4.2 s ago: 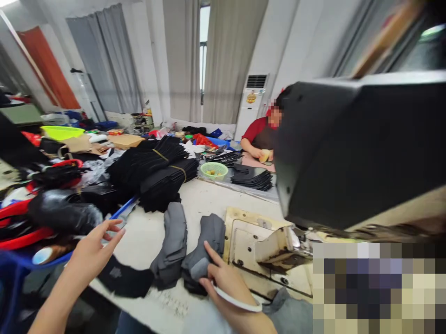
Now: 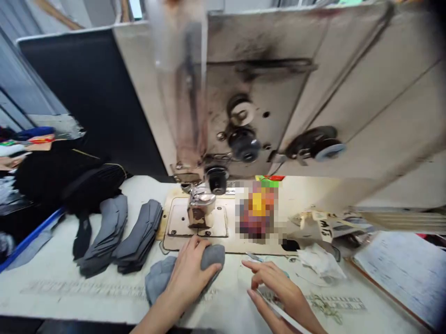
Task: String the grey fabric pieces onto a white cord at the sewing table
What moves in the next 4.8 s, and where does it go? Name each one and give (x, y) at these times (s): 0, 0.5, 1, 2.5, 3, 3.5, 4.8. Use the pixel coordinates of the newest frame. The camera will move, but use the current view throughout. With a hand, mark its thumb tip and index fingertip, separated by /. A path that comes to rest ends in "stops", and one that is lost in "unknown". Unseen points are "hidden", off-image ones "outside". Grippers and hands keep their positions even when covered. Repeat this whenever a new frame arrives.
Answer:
white cord: (284, 315) hidden hidden outside outside outside outside
single grey fabric piece: hidden hidden (195, 291) outside (130, 330) (136, 333) outside
left hand: (213, 263)/(211, 247) (207, 255)/(206, 250) (166, 303)/(180, 294) (149, 332)/(164, 325) (97, 302)/(115, 292) unknown

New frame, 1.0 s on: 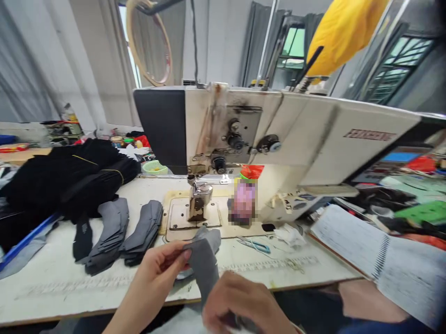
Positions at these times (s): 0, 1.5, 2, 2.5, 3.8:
white cord: hidden (214, 284) (175, 281) (169, 281) (208, 278)
single grey fabric piece: (204, 266) (186, 308) (151, 306) (157, 306) (155, 317)
left hand: (195, 250)/(200, 252) (180, 280)/(188, 281) (137, 262)/(144, 263) unknown

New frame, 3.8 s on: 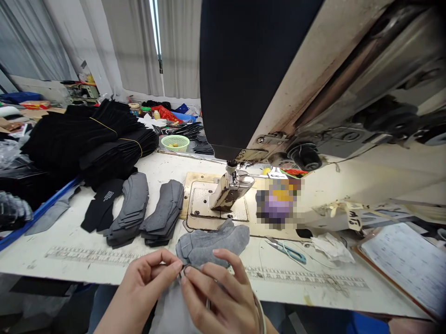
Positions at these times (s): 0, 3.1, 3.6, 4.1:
white cord: (259, 311) hidden hidden (313, 261)
single grey fabric piece: (174, 306) hidden (124, 216) (124, 216)

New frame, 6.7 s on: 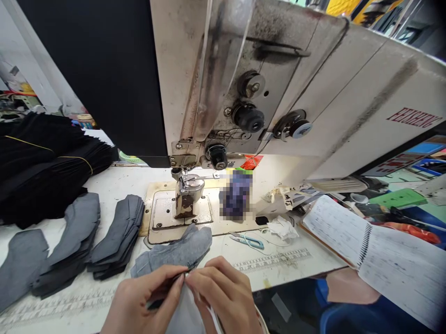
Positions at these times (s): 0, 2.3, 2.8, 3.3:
white cord: (261, 321) (225, 306) hidden hidden
single grey fabric piece: (185, 311) (186, 307) (171, 307) (162, 311)
right hand: (200, 281)/(191, 281) (187, 270)/(183, 243) (190, 276)/(176, 284) (184, 277)/(171, 284)

